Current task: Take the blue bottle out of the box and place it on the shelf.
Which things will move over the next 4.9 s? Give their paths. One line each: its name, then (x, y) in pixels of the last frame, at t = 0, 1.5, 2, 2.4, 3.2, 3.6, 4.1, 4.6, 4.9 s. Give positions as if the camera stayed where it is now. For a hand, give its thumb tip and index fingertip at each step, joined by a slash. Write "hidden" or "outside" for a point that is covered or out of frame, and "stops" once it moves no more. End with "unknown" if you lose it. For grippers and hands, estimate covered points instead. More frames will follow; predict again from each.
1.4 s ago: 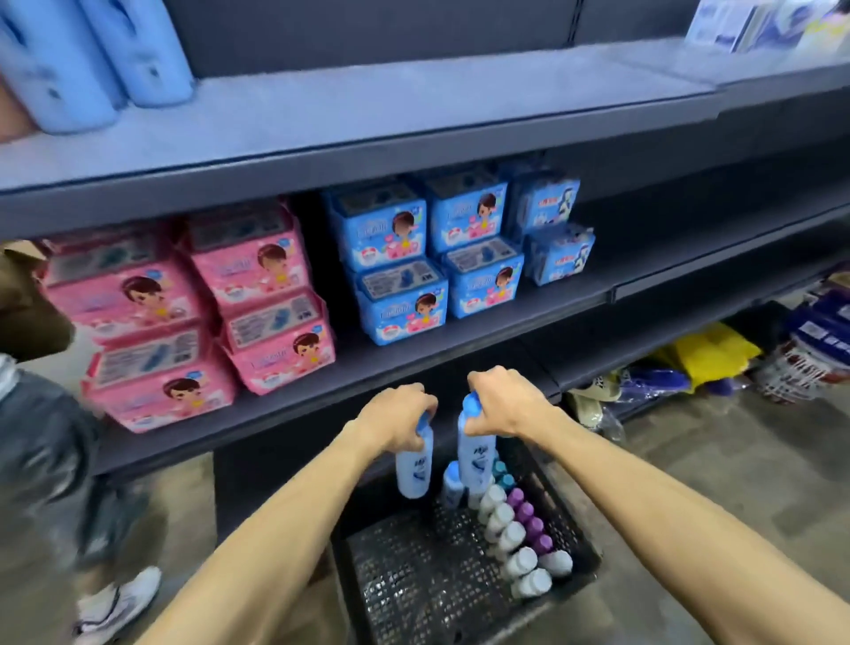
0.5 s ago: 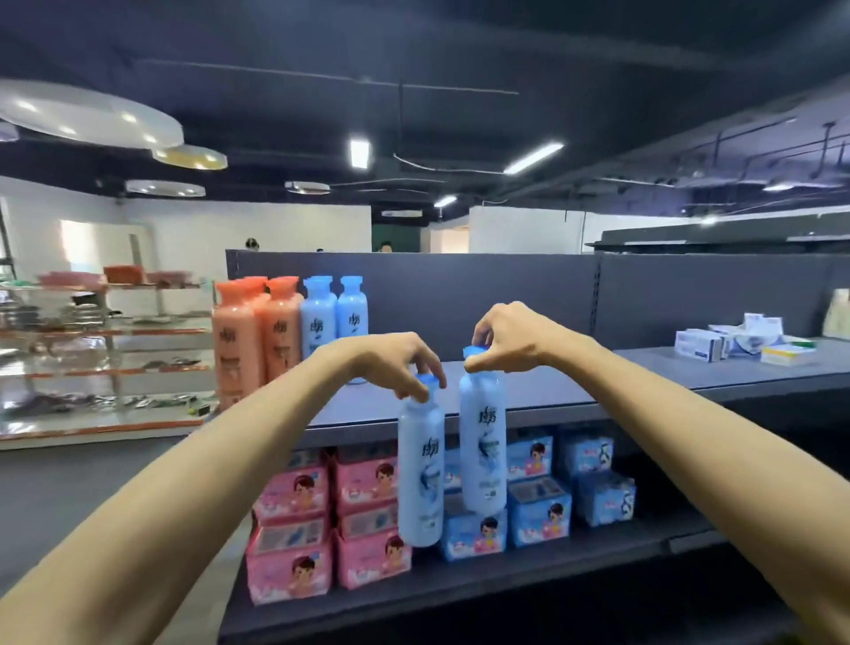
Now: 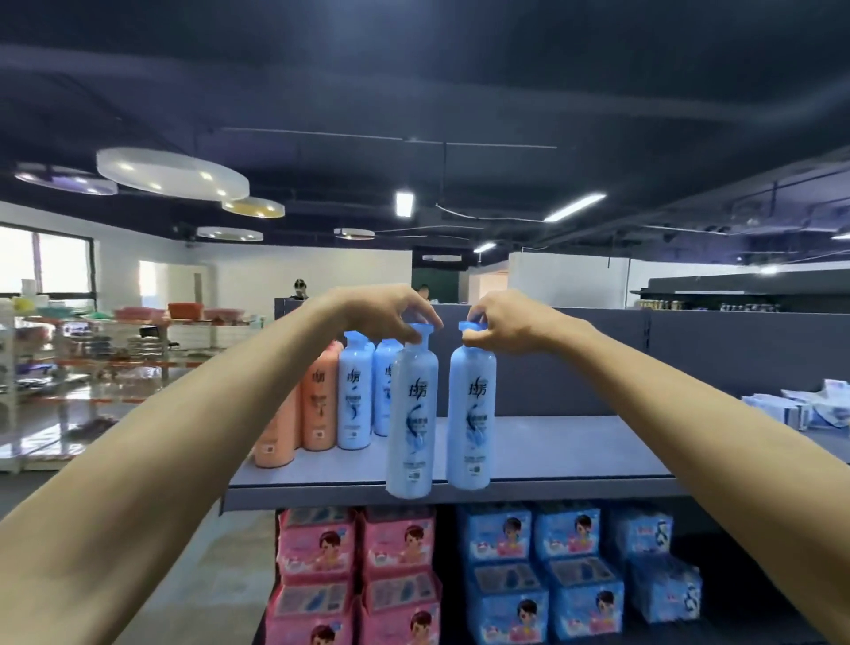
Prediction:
blue shampoo bottle: (412, 414) (376, 408) (374, 407) (375, 405) (355, 401) stops
blue shampoo bottle: (471, 408) (417, 406) (416, 405) (417, 404) (394, 395) (389, 391) stops
left hand: (419, 339)/(442, 330) (380, 343)/(394, 331) (380, 373)/(366, 348) (394, 434)/(355, 434) (368, 432)/(338, 431) (361, 430)/(333, 430) stops
right hand: (469, 334)/(487, 341) (413, 348)/(426, 351) (412, 369)/(434, 327) (404, 432)/(433, 422) (384, 422)/(411, 410) (379, 417)/(405, 406) stops

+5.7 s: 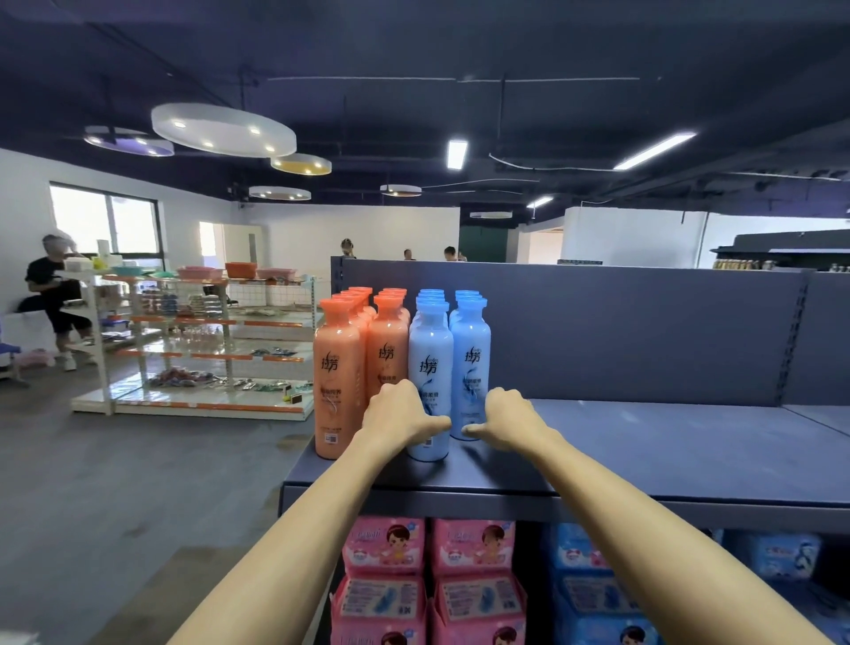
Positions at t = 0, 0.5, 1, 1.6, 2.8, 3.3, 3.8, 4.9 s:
left hand: (443, 421)/(416, 412) (428, 431)/(408, 427) (523, 450)/(499, 435) (774, 573)/(737, 552) outside outside outside outside
right hand: (463, 429)/(488, 419) (479, 441)/(512, 436) (567, 446)/(607, 448) (806, 515)/(843, 528) outside outside outside outside

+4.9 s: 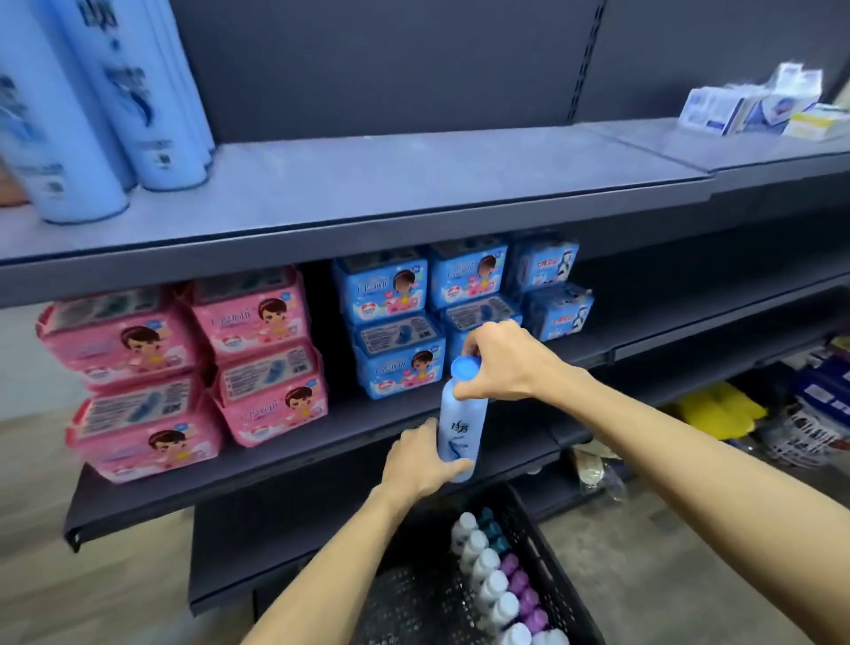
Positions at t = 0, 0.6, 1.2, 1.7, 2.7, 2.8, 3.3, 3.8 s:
blue shampoo bottle: (461, 422) (458, 292) (318, 27) (139, 31) (56, 39) (61, 40) (71, 42) (59, 11)
left hand: (472, 460)/(446, 440) (465, 349)/(418, 344) (371, 151)/(293, 166) (220, 157)/(102, 138) (143, 163)/(68, 153) (145, 160)/(83, 157) (149, 155)/(99, 152) (168, 136)/(111, 124)
right hand: (461, 390)/(489, 372) (454, 210)/(463, 196) outside outside (104, 68)/outside (106, 67)/outside (112, 68)/outside (179, 59)/(212, 17)

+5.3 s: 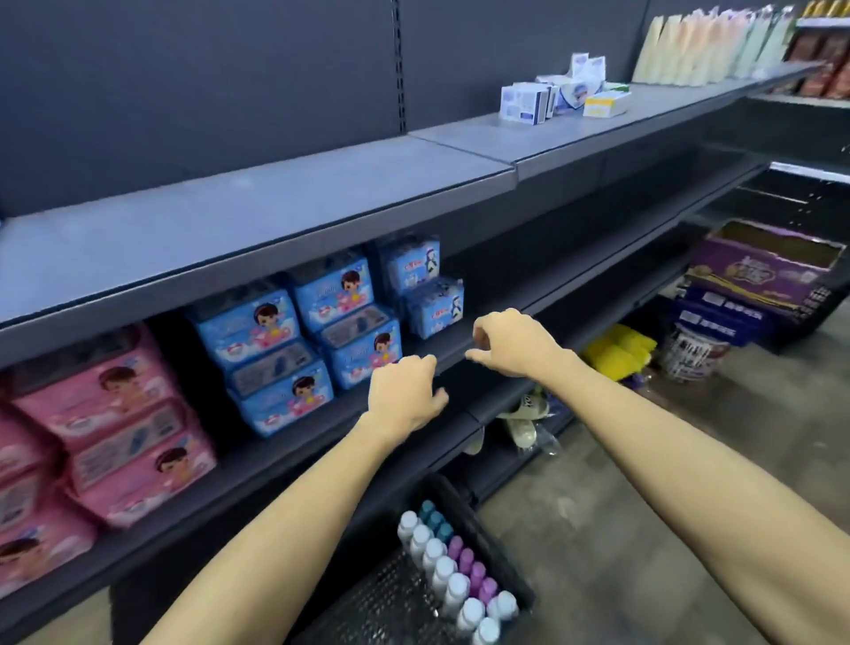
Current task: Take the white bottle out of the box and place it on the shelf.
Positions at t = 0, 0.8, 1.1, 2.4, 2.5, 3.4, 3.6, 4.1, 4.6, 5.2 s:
white shampoo bottle: (486, 633) (486, 633) (477, 631) (455, 584) (446, 568) (400, 509) (386, 471) (293, 363) (70, 143) (52, 145)
left hand: (444, 386)/(427, 378) (451, 612)/(441, 604) (451, 641)/(441, 633) (445, 606)/(433, 582) (448, 594)/(436, 560) (410, 521)/(395, 503) (395, 483)/(381, 467) (307, 375)/(294, 358) (107, 165)/(96, 146) (74, 155)/(72, 145)
right hand: (465, 354)/(478, 343) (473, 586)/(482, 576) (484, 632)/(487, 610) (463, 575)/(474, 552) (457, 559)/(469, 541) (428, 530)/(432, 493) (410, 495)/(415, 454) (346, 395)/(343, 339) (220, 227)/(220, 139) (139, 225)/(163, 155)

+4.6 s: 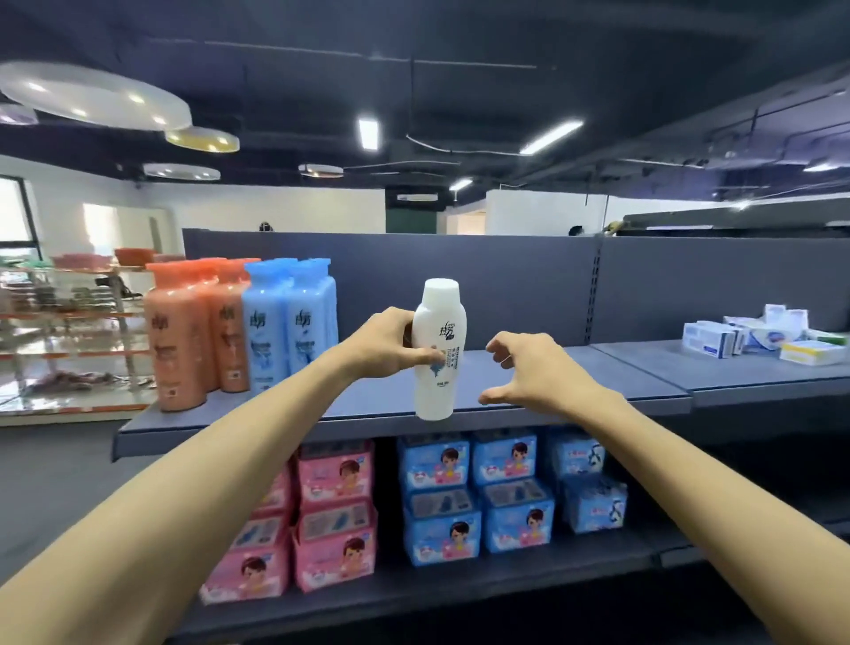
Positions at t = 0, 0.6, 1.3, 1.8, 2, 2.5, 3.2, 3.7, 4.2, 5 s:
white shampoo bottle: (438, 350) (413, 343) (414, 344) (407, 341) (400, 337) (384, 325) (365, 314) (364, 313) (361, 314) (350, 321)
left hand: (443, 358)/(438, 348) (417, 344)/(414, 338) (396, 353)/(397, 344) (360, 368)/(353, 358) (354, 368)/(350, 364) (354, 362)/(359, 355) (353, 367)/(356, 356) (356, 369)/(360, 357) (354, 364)/(359, 351) (378, 360)/(383, 356)
right hand: (478, 396)/(488, 350) (428, 382)/(448, 347) (395, 374)/(426, 361) (388, 373)/(417, 359) (382, 368)/(407, 355) (370, 351)/(391, 341) (349, 341)/(373, 332) (346, 341)/(371, 333) (356, 349)/(373, 344) (397, 343)/(412, 326)

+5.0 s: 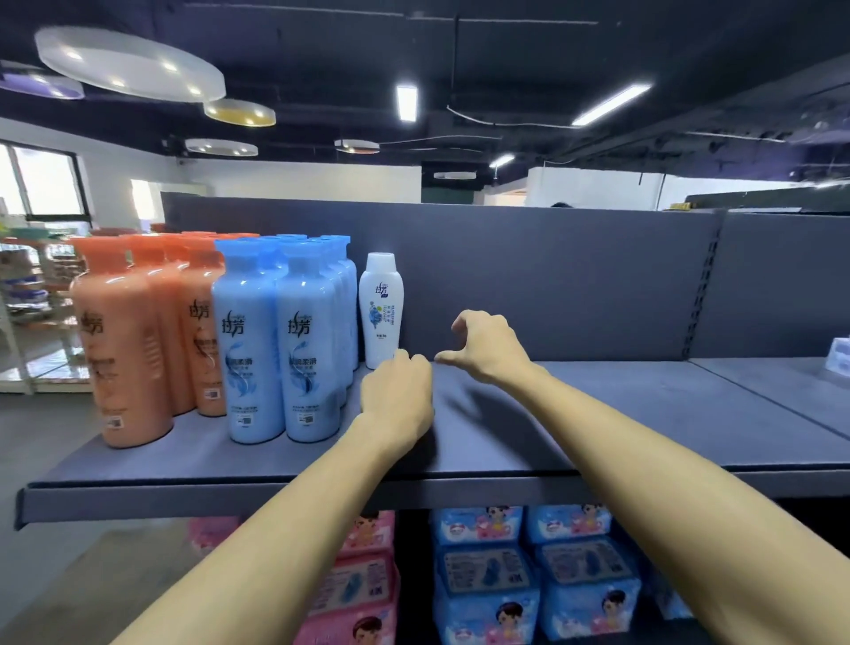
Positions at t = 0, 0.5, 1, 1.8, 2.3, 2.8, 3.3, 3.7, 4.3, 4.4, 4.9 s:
left hand: (409, 384)/(416, 378) (514, 391)/(507, 379) (655, 469)/(640, 456) outside outside outside outside outside outside outside outside
right hand: (435, 356)/(457, 331) (550, 366)/(572, 335) (684, 436)/(705, 398) outside outside outside outside outside outside outside outside

